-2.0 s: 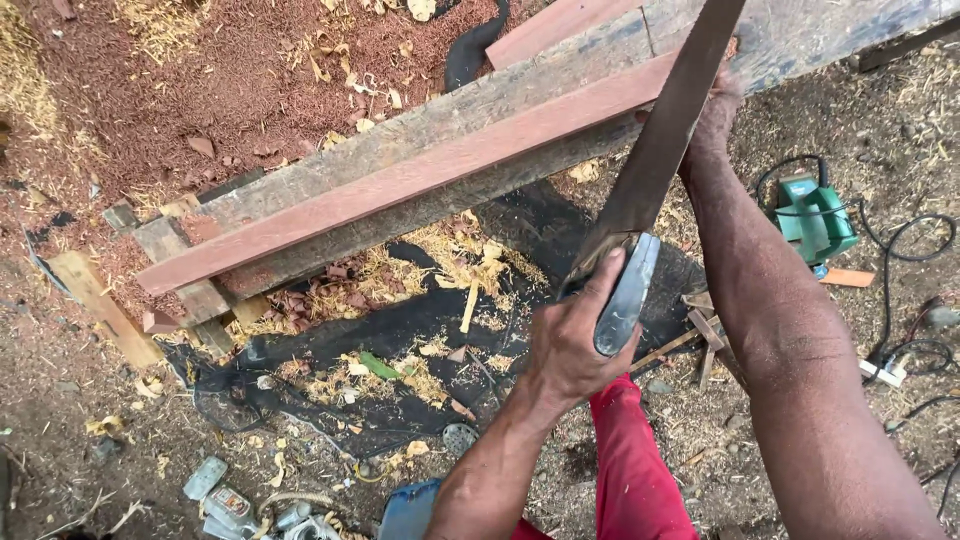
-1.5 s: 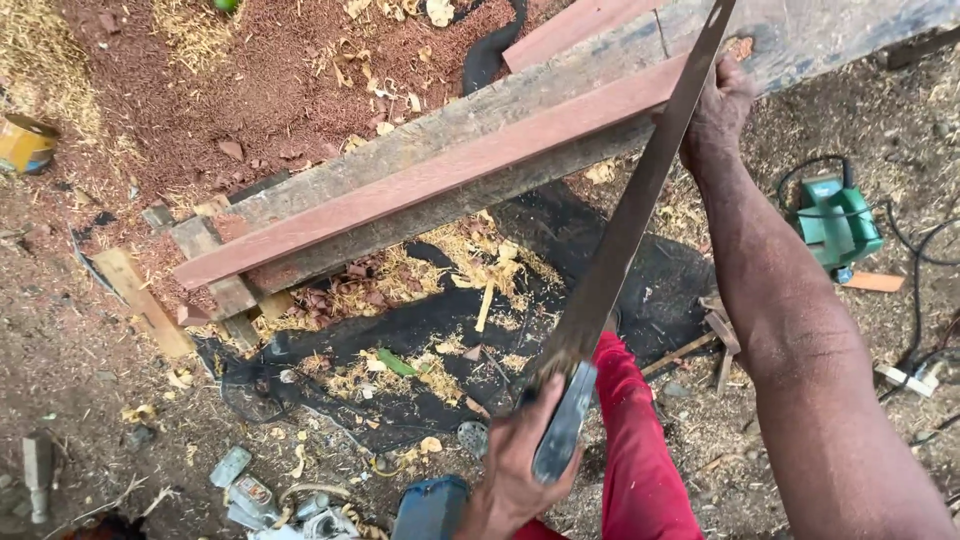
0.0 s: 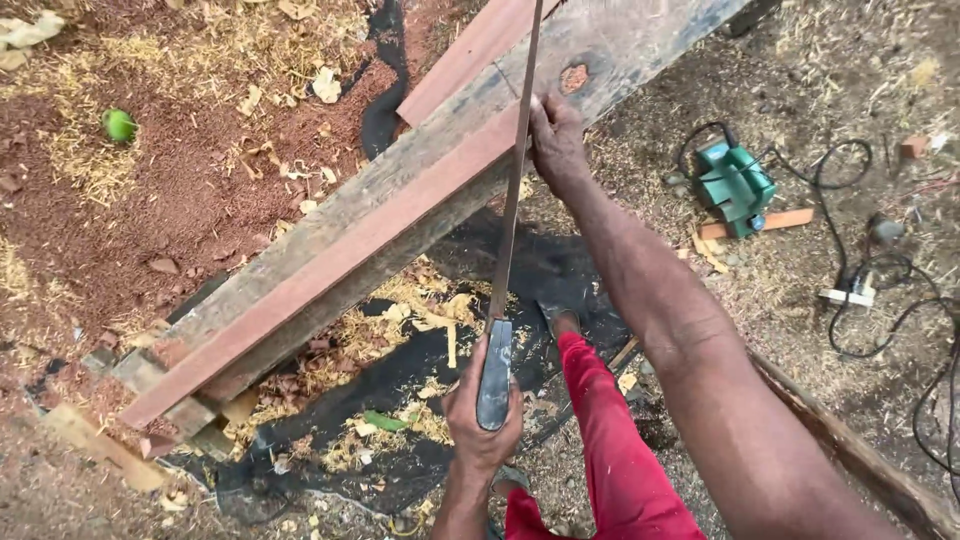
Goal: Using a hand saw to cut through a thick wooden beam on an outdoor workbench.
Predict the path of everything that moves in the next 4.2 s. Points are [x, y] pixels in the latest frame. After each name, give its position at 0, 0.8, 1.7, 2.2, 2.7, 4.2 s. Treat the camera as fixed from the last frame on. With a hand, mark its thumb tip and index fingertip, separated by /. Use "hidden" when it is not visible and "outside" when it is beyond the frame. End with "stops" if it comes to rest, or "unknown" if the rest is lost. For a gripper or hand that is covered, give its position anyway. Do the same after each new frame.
hand saw with gray handle: [509, 240] [499, 222] [494, 216] [495, 268] [507, 163] [510, 166]
left hand: [510, 380]/[477, 336] [517, 371]/[475, 323] [522, 365]/[476, 317] [515, 433]/[473, 379] [547, 291]/[502, 231] [541, 294]/[493, 240]
right hand: [528, 98]/[522, 110] [540, 73]/[530, 85] [551, 76]/[545, 72] [552, 74]/[543, 79] [555, 80]/[543, 76] [560, 80]/[555, 79]

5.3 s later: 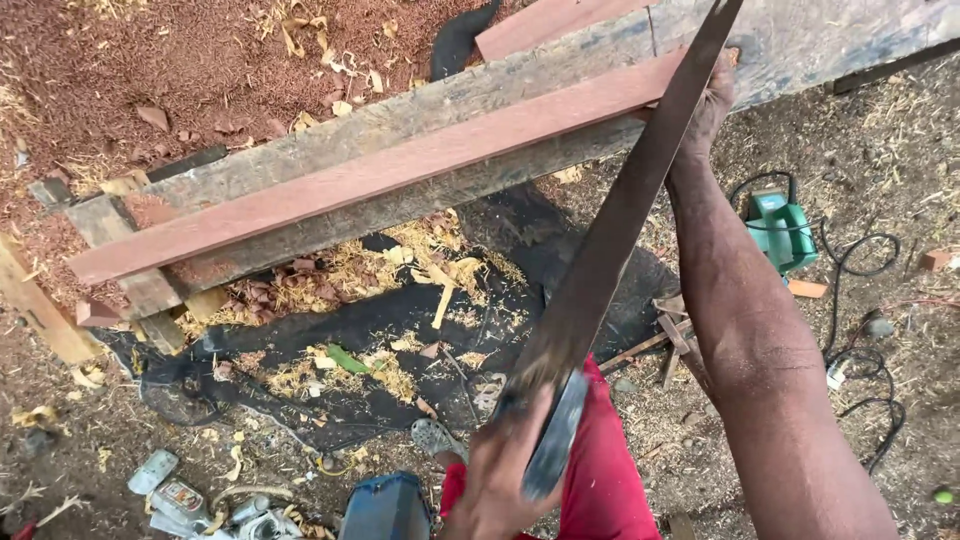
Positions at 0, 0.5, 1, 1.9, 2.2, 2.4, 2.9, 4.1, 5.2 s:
hand saw with gray handle: [597, 270] [663, 135] [626, 198] [713, 104] [701, 126] [693, 141] [565, 298] [708, 154] [694, 134]
left hand: [556, 451]/[540, 383] [632, 296]/[618, 216] [582, 370]/[568, 307] [646, 270]/[644, 197] [641, 270]/[641, 204] [630, 287]/[629, 227] [532, 433]/[518, 394] [654, 289]/[643, 216] [631, 273]/[626, 206]
right hand: [702, 54]/[687, 51] [682, 55]/[691, 46] [690, 64]/[685, 55] [687, 69]/[676, 68] [691, 84]/[674, 90] [680, 84]/[660, 97] unknown

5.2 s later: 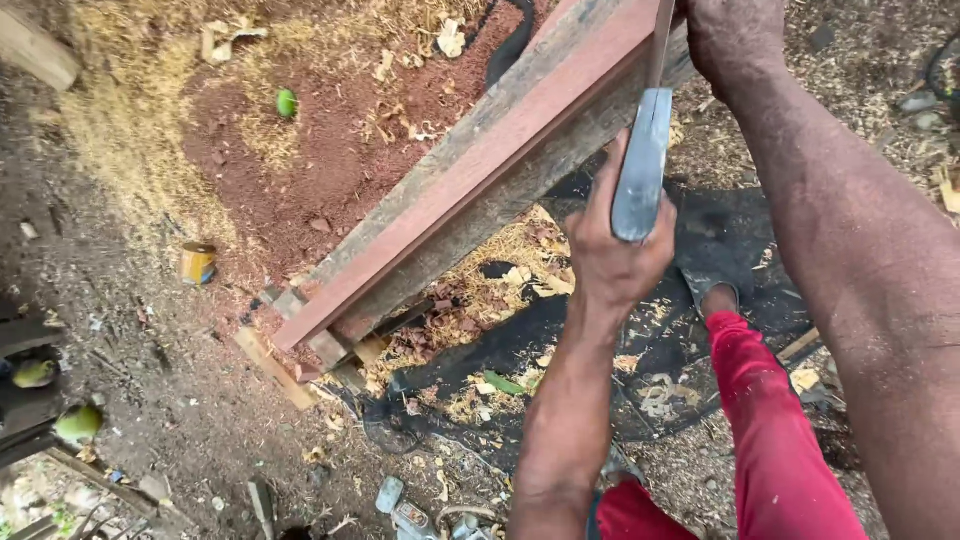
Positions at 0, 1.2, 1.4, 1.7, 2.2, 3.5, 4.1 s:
hand saw with gray handle: [660, 45] [624, 255] [648, 95] [642, 153] [661, 53] [624, 234] [614, 305]
left hand: [662, 215]/[614, 149] [622, 416]/[583, 368] [653, 268]/[606, 206] [641, 321]/[599, 263] [667, 226]/[618, 160] [625, 405]/[580, 348] [605, 468]/[571, 425]

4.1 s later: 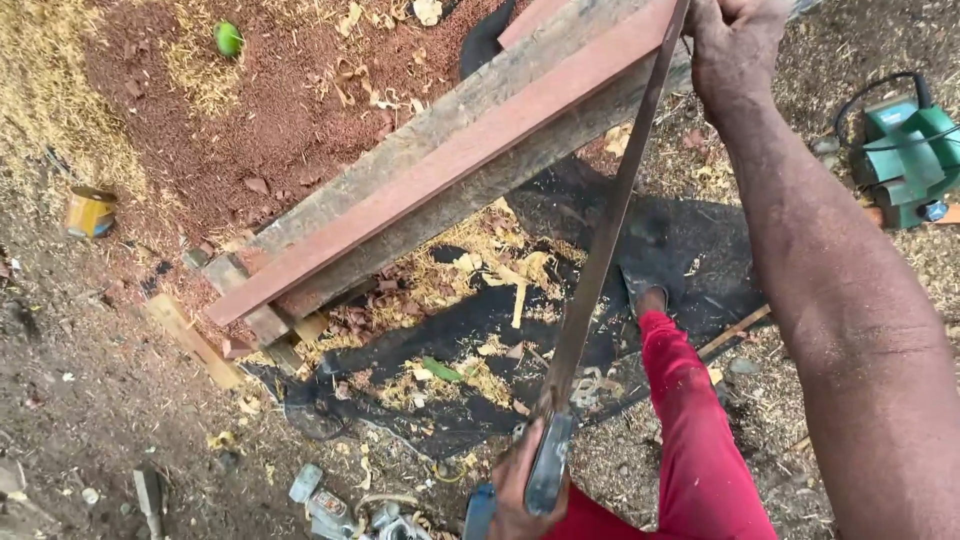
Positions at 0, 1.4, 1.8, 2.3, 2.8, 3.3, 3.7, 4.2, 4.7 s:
hand saw with gray handle: [588, 297] [599, 268] [698, 13] [595, 271] [632, 190] [694, 6] [585, 304] [645, 147] [673, 47]
left hand: [564, 454]/[539, 411] [580, 430]/[550, 373] [677, 179]/[645, 95] [578, 433]/[550, 377] [615, 366]/[581, 297] [684, 179]/[646, 95] [565, 470]/[537, 417] [631, 309]/[602, 236] [660, 235]/[625, 147]
right hand: outside/[680, 22] [703, 9]/[693, 18] [693, 6]/[681, 26] [698, 7]/[683, 26] outside/[682, 19] [695, 6]/[688, 28] [705, 9]/[713, 12] outside/[698, 13] [691, 1]/[682, 18]

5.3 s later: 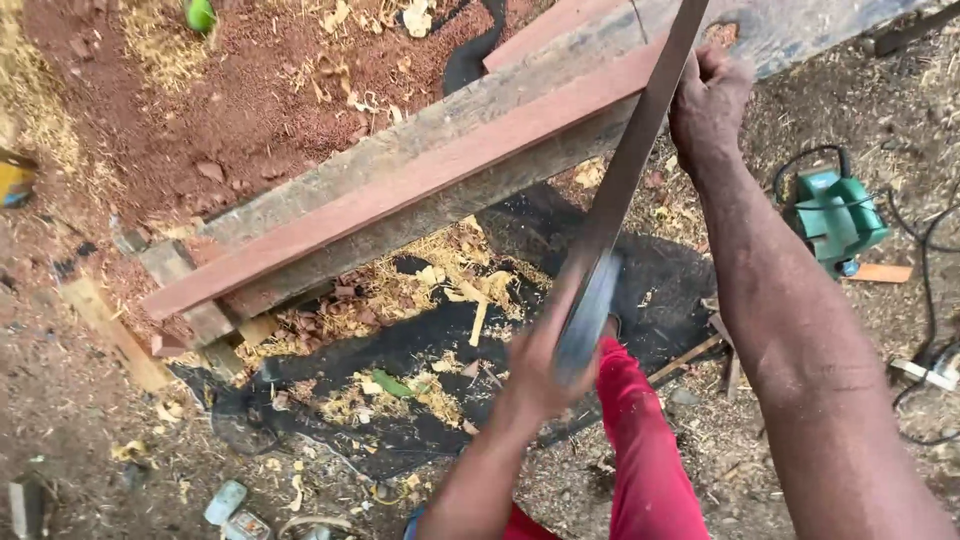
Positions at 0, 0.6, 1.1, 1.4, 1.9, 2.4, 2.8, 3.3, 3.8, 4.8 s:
hand saw with gray handle: [621, 180] [563, 321] [613, 202] [571, 290] [589, 264] [674, 93] [561, 313] [610, 212] [681, 81] [605, 235]
left hand: [595, 347]/[569, 277] [522, 488]/[503, 431] [588, 359]/[561, 286] [540, 438]/[519, 373] [555, 441]/[529, 370] [643, 249]/[621, 172] [516, 473]/[499, 420] [575, 371]/[551, 300] [642, 233]/[626, 157] [571, 404]/[550, 334]

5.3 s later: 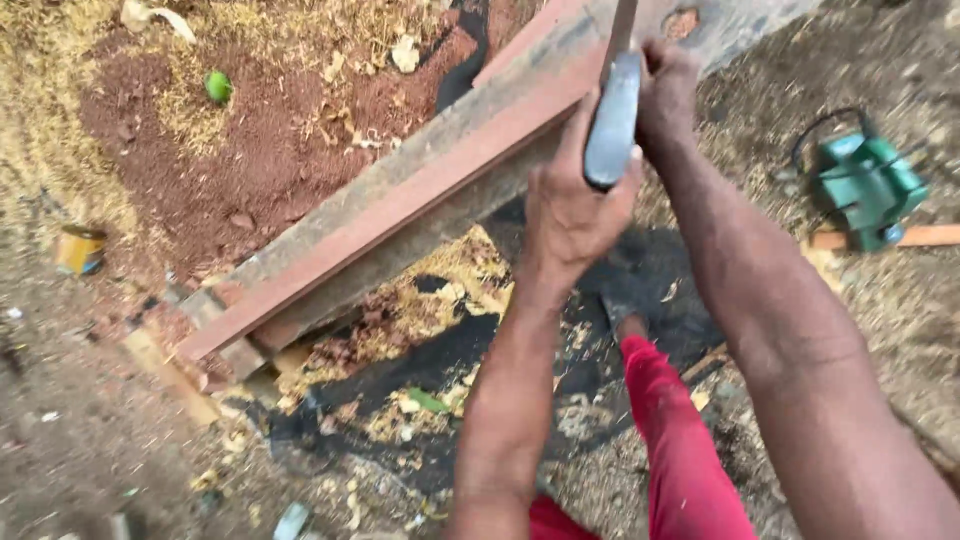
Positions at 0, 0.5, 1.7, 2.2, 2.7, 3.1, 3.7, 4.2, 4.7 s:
hand saw with gray handle: [622, 27] [560, 283] [582, 202] [593, 63] [573, 186] [601, 113] [560, 279] [568, 231] [608, 26]
left hand: [631, 169]/[589, 97] [551, 440]/[516, 394] [575, 370]/[535, 305] [623, 213]/[573, 135] [577, 346]/[535, 284] [601, 292]/[559, 215] [550, 435]/[516, 383] [556, 411]/[517, 348] [627, 202]/[573, 130]
right hand: [625, 53]/[628, 65] [636, 40]/[621, 59] [639, 32]/[638, 64] [643, 45]/[640, 57] [633, 23]/[629, 56] [638, 32]/[637, 57] [639, 28]/[637, 62] [635, 20]/[628, 52] [635, 32]/[638, 58]

